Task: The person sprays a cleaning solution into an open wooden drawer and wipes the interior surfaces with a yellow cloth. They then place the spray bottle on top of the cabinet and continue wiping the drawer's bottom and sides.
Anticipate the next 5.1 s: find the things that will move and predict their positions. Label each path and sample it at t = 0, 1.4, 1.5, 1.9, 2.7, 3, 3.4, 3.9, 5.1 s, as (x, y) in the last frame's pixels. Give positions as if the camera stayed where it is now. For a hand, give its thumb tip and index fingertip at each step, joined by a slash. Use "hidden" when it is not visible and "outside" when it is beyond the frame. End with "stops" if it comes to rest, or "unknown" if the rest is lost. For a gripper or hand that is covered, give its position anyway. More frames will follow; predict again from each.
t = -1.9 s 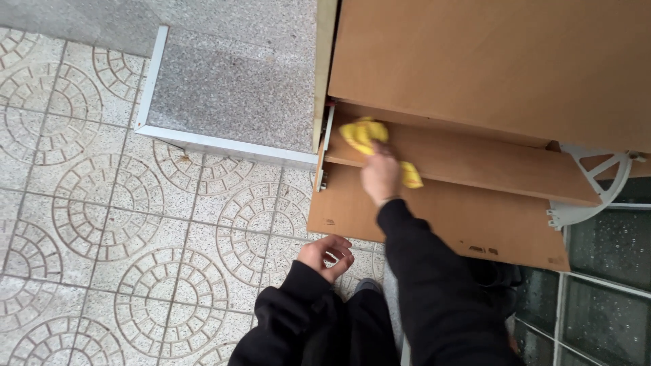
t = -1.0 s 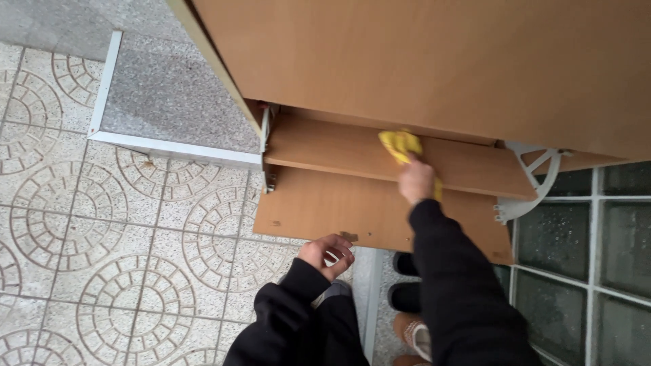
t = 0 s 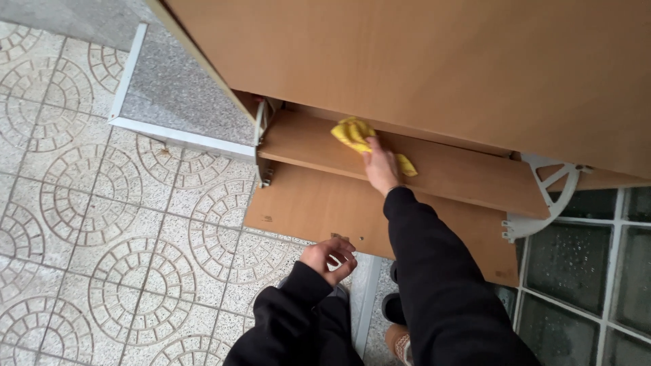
yellow cloth: (359, 138) (389, 151) (419, 156) (527, 184) (438, 148) (518, 165) (444, 149) (440, 157) (421, 162)
left hand: (353, 262)/(354, 253) (388, 268)/(391, 256) (394, 270)/(398, 259) (400, 277)/(402, 265) (400, 269)/(401, 259) (404, 273)/(404, 261) (390, 270)/(392, 260) stops
right hand: (366, 151)/(367, 140) (393, 168)/(395, 154) (421, 172)/(425, 160) (523, 196)/(530, 187) (440, 159)/(444, 148) (518, 177)/(524, 168) (446, 163)/(447, 158) (445, 172)/(445, 159) (425, 181)/(429, 165)

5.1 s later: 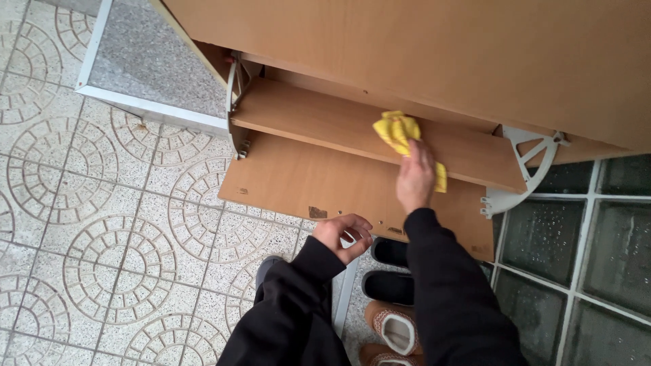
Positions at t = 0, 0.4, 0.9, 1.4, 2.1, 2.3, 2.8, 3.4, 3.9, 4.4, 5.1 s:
yellow cloth: (402, 136) (493, 153) (439, 141) (354, 120) (262, 102) (306, 110) (386, 118) (279, 91) (410, 118) (269, 96) (392, 125)
left hand: (368, 243)/(370, 231) (379, 251)/(379, 239) (359, 245)/(360, 234) (309, 236)/(310, 224) (248, 222)/(249, 212) (258, 221)/(260, 211) (260, 221)/(263, 211) (260, 224)/(264, 214) (267, 228)/(272, 217) (258, 228)/(263, 217) (275, 231)/(279, 220)
right hand: (406, 156)/(410, 139) (495, 173)/(503, 159) (432, 160)/(447, 146) (343, 143)/(359, 124) (262, 125)/(262, 105) (311, 131)/(312, 113) (374, 128)/(385, 118) (279, 106)/(277, 88) (404, 132)/(409, 119) (261, 112)/(260, 95) (388, 140)/(391, 126)

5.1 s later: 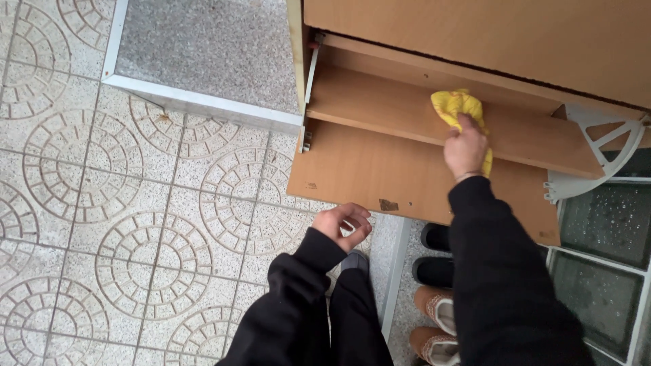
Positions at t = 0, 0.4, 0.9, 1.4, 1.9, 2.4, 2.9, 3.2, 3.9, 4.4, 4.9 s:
yellow cloth: (460, 113) (351, 89) (432, 103) (424, 101) (461, 106) (522, 124) (480, 117) (563, 138) (401, 112) (342, 146) (337, 134)
left hand: (368, 230)/(370, 218) (349, 222)/(349, 210) (383, 223)/(383, 212) (407, 226)/(407, 215) (428, 227)/(428, 215) (453, 234)/(454, 224) (449, 234)/(446, 224) (457, 237)/(458, 227) (394, 237)/(393, 224) (350, 238)/(348, 227) (332, 240)/(331, 229)
right hand: (455, 128)/(457, 114) (346, 107)/(347, 88) (434, 119)/(436, 105) (419, 115)/(424, 102) (461, 121)/(464, 108) (517, 137)/(521, 127) (481, 132)/(486, 119) (567, 154)/(572, 144) (404, 130)/(409, 114) (352, 169)/(350, 150) (341, 146)/(341, 127)

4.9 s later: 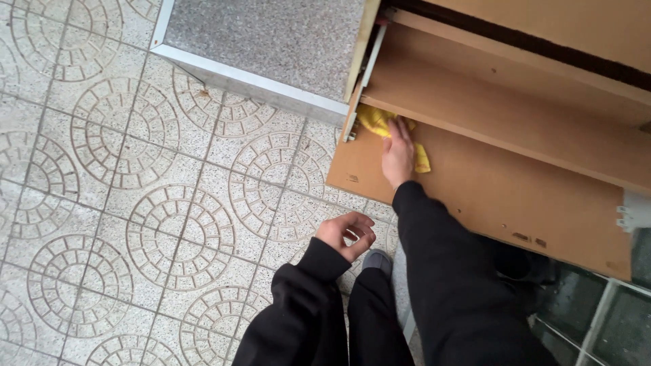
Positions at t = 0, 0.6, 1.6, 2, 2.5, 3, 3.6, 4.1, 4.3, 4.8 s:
yellow cloth: (384, 125) (450, 149) (378, 130) (466, 160) (437, 160) (357, 156) (479, 184) (339, 156) (377, 160) (446, 169)
left hand: (372, 239)/(373, 226) (378, 238)/(377, 226) (371, 240)/(372, 227) (383, 242)/(383, 229) (385, 247)/(384, 233) (369, 237)/(367, 224) (392, 247)/(391, 233) (360, 234)/(360, 223) (364, 236)/(363, 223) (368, 242)/(367, 228)
right hand: (387, 138)/(389, 118) (423, 125)/(419, 132) (378, 150)/(382, 128) (465, 178)/(475, 161) (433, 182)/(443, 163) (364, 179)/(365, 156) (470, 203)/(484, 188) (341, 181)/(342, 158) (383, 185)/(382, 162) (440, 192)/(452, 172)

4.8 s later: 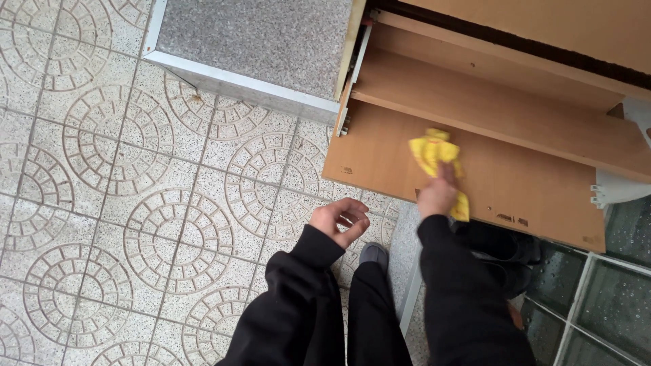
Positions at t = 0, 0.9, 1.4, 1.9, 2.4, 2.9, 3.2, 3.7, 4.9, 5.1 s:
yellow cloth: (436, 158) (500, 174) (499, 169) (490, 160) (562, 188) (434, 150) (493, 164) (525, 189) (520, 198) (474, 190)
left hand: (367, 225)/(366, 213) (435, 237)/(434, 225) (459, 244)/(457, 233) (462, 242)/(459, 232) (478, 249)/(477, 239) (467, 245)/(465, 231) (476, 248)/(475, 237) (482, 252)/(479, 241) (492, 261)/(492, 250) (489, 257)/(489, 245)
right hand: (431, 180)/(441, 161) (494, 193)/(506, 178) (492, 183)/(506, 171) (477, 160)/(477, 141) (550, 177)/(540, 179) (437, 171)/(442, 150) (497, 188)/(501, 165) (519, 211)/(531, 195) (513, 220)/(525, 202) (473, 213)/(484, 192)

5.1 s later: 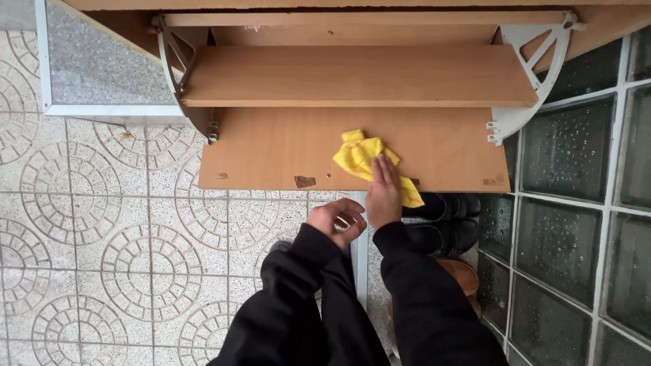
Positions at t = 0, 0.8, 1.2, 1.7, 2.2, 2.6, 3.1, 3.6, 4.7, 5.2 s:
yellow cloth: (366, 159) (455, 160) (341, 162) (211, 174) (258, 163) (401, 158) (480, 169) (362, 166) (344, 256) (324, 238)
left hand: (360, 228)/(362, 215) (344, 237)/(347, 223) (300, 239)/(302, 225) (242, 236)/(245, 222) (259, 232)/(259, 219) (319, 228)/(318, 215) (345, 233)/(346, 219) (331, 235)/(331, 221) (318, 250)/(319, 236) (265, 271)/(270, 253)
right hand: (373, 183)/(374, 159) (452, 184)/(462, 166) (343, 183)/(346, 166) (231, 188)/(226, 170) (273, 187)/(266, 163) (404, 185)/(410, 160) (474, 188)/(487, 175) (366, 188)/(371, 169) (353, 272)/(350, 251) (334, 255)/(328, 231)

